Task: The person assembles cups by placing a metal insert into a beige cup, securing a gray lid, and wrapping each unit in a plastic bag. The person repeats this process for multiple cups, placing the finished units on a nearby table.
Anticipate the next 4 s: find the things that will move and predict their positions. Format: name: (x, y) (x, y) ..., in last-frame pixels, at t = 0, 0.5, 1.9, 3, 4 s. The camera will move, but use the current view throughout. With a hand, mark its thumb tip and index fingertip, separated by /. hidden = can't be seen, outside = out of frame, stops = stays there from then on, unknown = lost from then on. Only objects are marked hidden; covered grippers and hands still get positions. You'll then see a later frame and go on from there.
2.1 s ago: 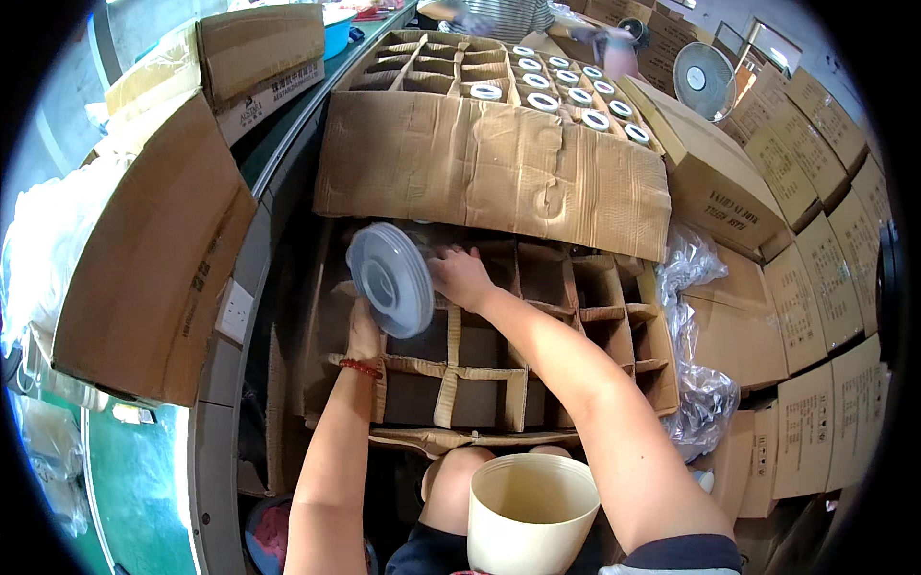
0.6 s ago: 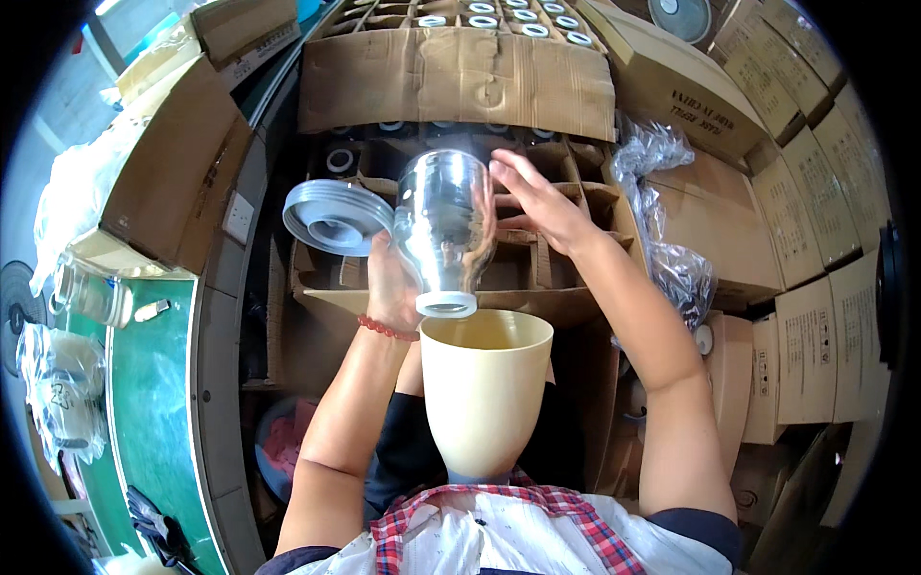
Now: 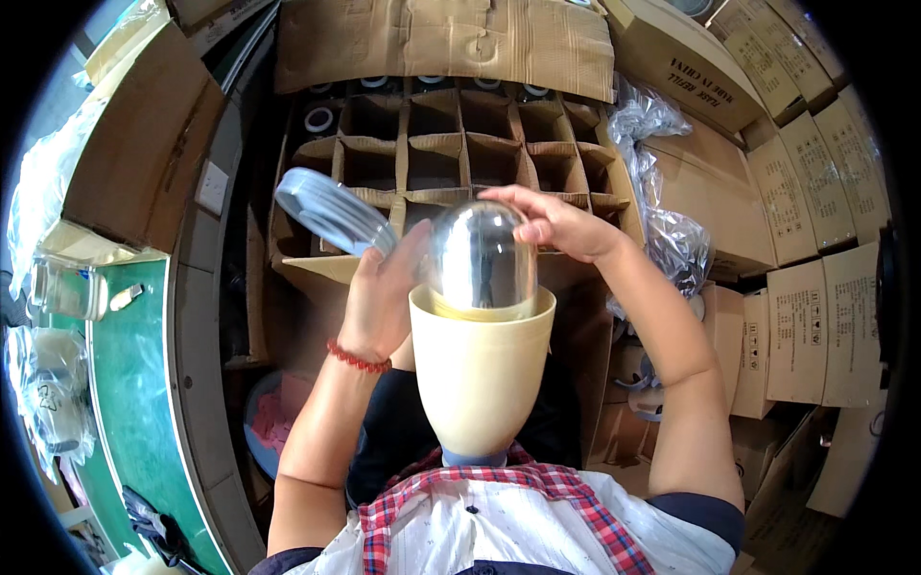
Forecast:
gray round lid: (335, 213) (339, 231) (496, 300) (493, 321) (519, 313)
shiny silver flask insert: (482, 266) (475, 320) hidden hidden hidden
beige cup with gray handle: (482, 374) (469, 395) (481, 383) (480, 386) (492, 389)
left hand: (378, 238)/(429, 224) (354, 259)/(386, 250) (426, 305)/(451, 316) (459, 337)/(472, 324) (552, 377)/(553, 329)
right hand: (514, 237)/(479, 202) (492, 343)/(502, 304) (565, 316)/(533, 311) (547, 290)/(527, 314) (520, 224)/(460, 257)

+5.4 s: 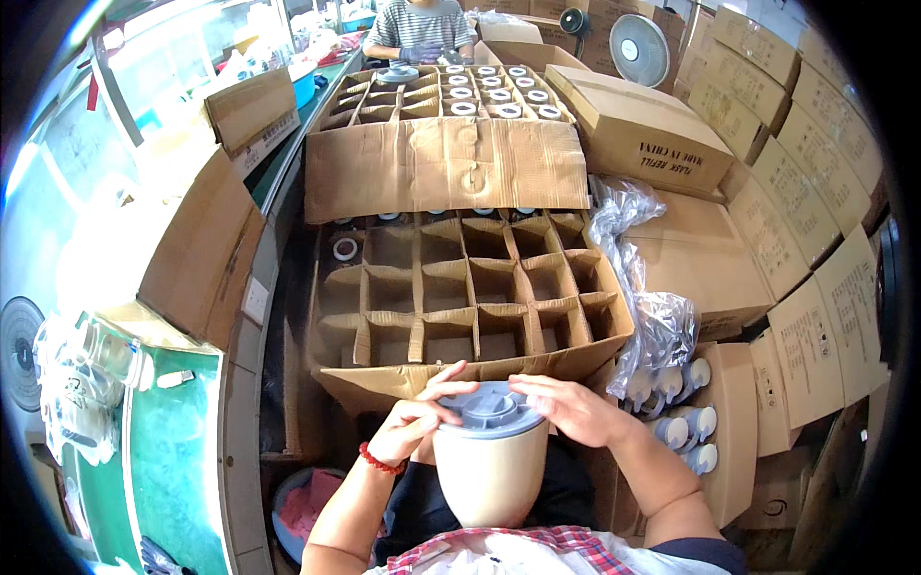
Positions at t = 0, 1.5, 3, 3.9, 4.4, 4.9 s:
gray round lid: (489, 408) (519, 403) (488, 413) (542, 509) (587, 462) (600, 484)
beige cup with gray handle: (491, 467) (511, 463) (487, 466) (512, 522) (530, 494) (532, 502)
left hand: (438, 420)/(464, 425) (522, 438)/(526, 421) (428, 429)/(453, 435) (535, 423)/(555, 434) (515, 484)/(503, 472) (551, 572)/(574, 556)
right hand: (534, 392)/(510, 383) (515, 351)/(470, 379) (521, 388)/(496, 392) (570, 523)/(554, 507) (581, 460)/(598, 456) (589, 466)/(586, 489)

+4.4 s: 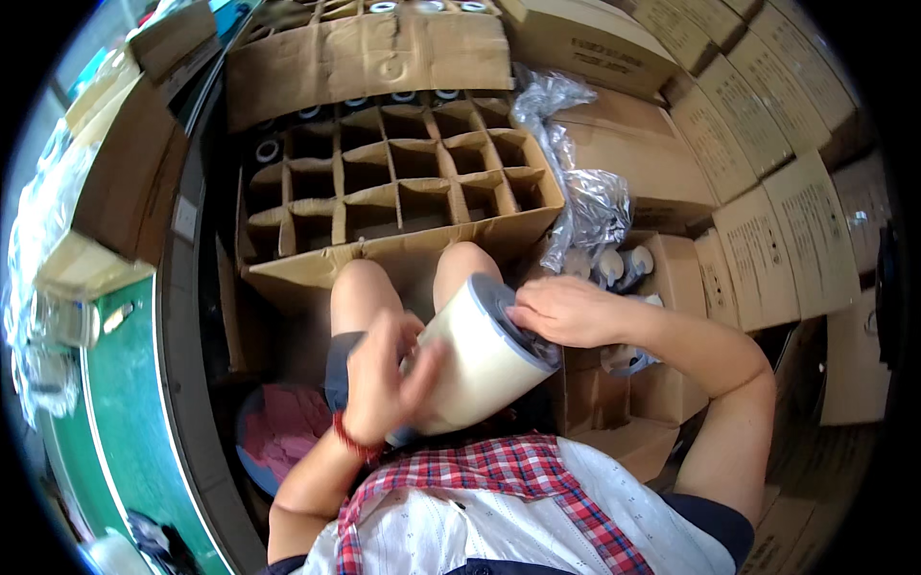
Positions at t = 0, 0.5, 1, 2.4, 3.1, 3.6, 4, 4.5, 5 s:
gray round lid: (517, 321) (538, 351) hidden hidden hidden hidden hidden hidden hidden
beige cup with gray handle: (463, 367) (470, 379) (407, 345) (413, 350) (413, 350) (415, 338) (372, 349) (55, 467) (62, 468)
clear plastic bag: hidden hidden (574, 203) (423, 202) (432, 267) (410, 324) (358, 354) (51, 466) (60, 467)
beige cup with gray handle: (605, 312) (605, 312) (605, 312) (605, 312) (605, 312) (602, 319) (600, 324) (639, 306) (523, 183)
left hand: (441, 349)/(426, 337) (502, 454)/(522, 432) (355, 324)/(360, 316) (339, 311)/(352, 307) (317, 343)/(326, 346) (357, 431)/(373, 397) (335, 442)/(333, 428) (59, 467)/(64, 479) (64, 371)/(52, 379)
right hand: (509, 318)/(529, 318) (524, 334)/(526, 363) (612, 206)/(615, 204) (480, 280)/(484, 277) (494, 365)/(494, 361) (610, 306)/(631, 295) (591, 307)/(612, 289) (620, 270)/(639, 239) (587, 291)/(636, 235)

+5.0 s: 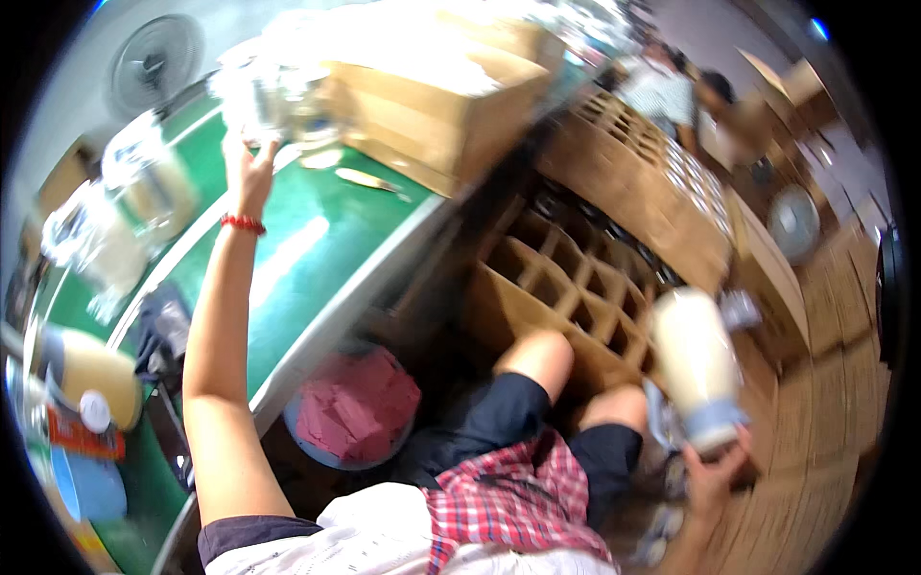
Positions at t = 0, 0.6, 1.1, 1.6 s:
beige cup with gray handle: (696, 367) (613, 406) (647, 391) (692, 344)
gray round lid: hidden (623, 362) (629, 383) (637, 369)
left hand: (276, 142)/(251, 129) (591, 336)/(595, 343) (622, 380)/(627, 361) (669, 458)/(693, 412)
right hand: (689, 451)/(738, 428) (673, 382)/(667, 365) (666, 353)/(637, 347) (605, 305)/(577, 310)

